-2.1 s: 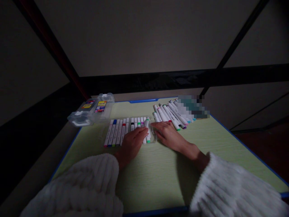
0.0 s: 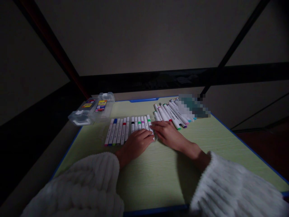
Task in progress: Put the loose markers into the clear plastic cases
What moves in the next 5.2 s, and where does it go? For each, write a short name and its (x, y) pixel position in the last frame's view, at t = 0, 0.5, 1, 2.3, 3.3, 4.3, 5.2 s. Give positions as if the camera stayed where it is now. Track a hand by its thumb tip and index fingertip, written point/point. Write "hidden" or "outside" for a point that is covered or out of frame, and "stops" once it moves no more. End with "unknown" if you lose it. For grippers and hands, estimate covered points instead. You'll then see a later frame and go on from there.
open clear plastic case with markers: (129, 131) (129, 131) (129, 131) (129, 131) (130, 131) (133, 138) (140, 157)
white marker with mint green end: (146, 127) (146, 126) (146, 126) (146, 126) (160, 158) stops
left hand: (154, 139)/(153, 139) (154, 139)/(154, 139) (154, 139)/(154, 140) (154, 140)/(153, 141) (114, 125)/(115, 119) (118, 130)/(118, 124) (123, 137)/(123, 138)
right hand: (156, 131)/(149, 128) (156, 131)/(149, 129) (155, 132)/(149, 129) (155, 132)/(150, 131) (156, 132)/(150, 131) (161, 137)/(155, 137) (165, 141)/(163, 143)

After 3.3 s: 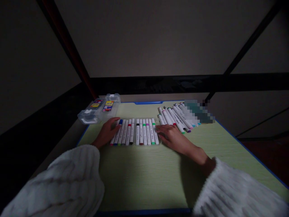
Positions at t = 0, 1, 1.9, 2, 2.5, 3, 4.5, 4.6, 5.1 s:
open clear plastic case with markers: (135, 132) (138, 138) (144, 157) (145, 159) (146, 160) stops
white marker with mint green end: (152, 132) (152, 132) (152, 132) (152, 132) (152, 132) (152, 132) (152, 132) (152, 132) (166, 162)
left hand: (120, 125)/(120, 119) (123, 130)/(123, 124) (128, 137)/(127, 138) (129, 137)/(128, 139) (129, 139)/(129, 140) stops
right hand: (160, 134)/(154, 133) (164, 140)/(159, 139) (169, 143)/(166, 146) (169, 142)/(167, 145) (165, 137)/(163, 141) (163, 137)/(164, 143) (163, 138)/(165, 143) stops

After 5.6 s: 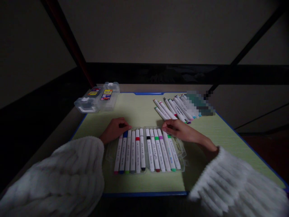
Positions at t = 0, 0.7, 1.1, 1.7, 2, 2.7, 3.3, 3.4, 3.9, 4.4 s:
white marker with mint green end: (169, 150) (170, 150) (169, 150) (160, 151) stops
right hand: (163, 129)/(165, 133) (162, 128)/(165, 131) (162, 127)/(165, 129) (155, 128)/(158, 130) (154, 127)/(157, 129) (153, 127)/(155, 130) (159, 126)/(157, 130) (159, 127)/(156, 131) (160, 128)/(155, 131) (159, 131)/(151, 132)

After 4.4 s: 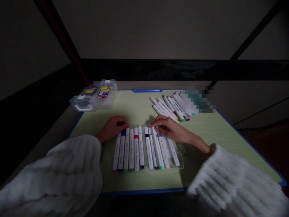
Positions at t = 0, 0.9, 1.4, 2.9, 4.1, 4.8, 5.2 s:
white marker with mint green end: (158, 148) (139, 131) (139, 128) stops
white marker with green band: (158, 149) (158, 149) (158, 149) (158, 149) (158, 147) (162, 145) (166, 145)
left hand: (129, 125)/(126, 128) (129, 125)/(128, 128) (130, 130)/(128, 130) (132, 136)/(129, 130) stops
right hand: (157, 128)/(150, 130) (152, 129)/(149, 131) (158, 125)/(157, 126) (149, 141)/(154, 130) (151, 133)/(155, 128) (156, 121)/(161, 121) (156, 120)/(163, 122)

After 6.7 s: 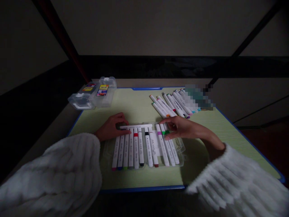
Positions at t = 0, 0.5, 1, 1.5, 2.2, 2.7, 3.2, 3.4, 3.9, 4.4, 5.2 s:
white marker with purple band: (163, 145) (163, 145) (163, 145) (163, 145) (163, 145) (163, 145) (163, 148) (164, 148) (156, 148) (153, 150) (137, 129)
right hand: (164, 140)/(160, 130) (164, 141)/(160, 129) (163, 142)/(159, 129) (160, 140)/(158, 131) (158, 129)/(159, 127) (159, 129)/(160, 127) (156, 126)/(161, 127) (155, 126)/(160, 126) (151, 124)/(156, 124) (149, 127)/(153, 125) (150, 127)/(154, 126)

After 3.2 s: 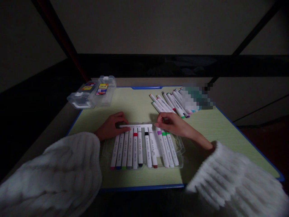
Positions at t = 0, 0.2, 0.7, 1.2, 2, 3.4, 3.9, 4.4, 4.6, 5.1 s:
white marker with mint green end: (135, 126) (136, 126) (135, 126) (135, 125) (133, 127) (131, 122) stops
white marker with purple band: (163, 147) (163, 147) (155, 147) (153, 149) (137, 129) (135, 123) stops
left hand: (130, 128)/(128, 127) (130, 128)/(128, 127) (130, 128)/(128, 127) (129, 126)/(127, 128) (132, 131)/(130, 127) (130, 125)/(133, 121) stops
right hand: (155, 125)/(160, 126) (155, 125)/(160, 125) (151, 123)/(156, 123) (149, 127)/(153, 124) (150, 126)/(153, 125) (148, 132)/(146, 128) stops

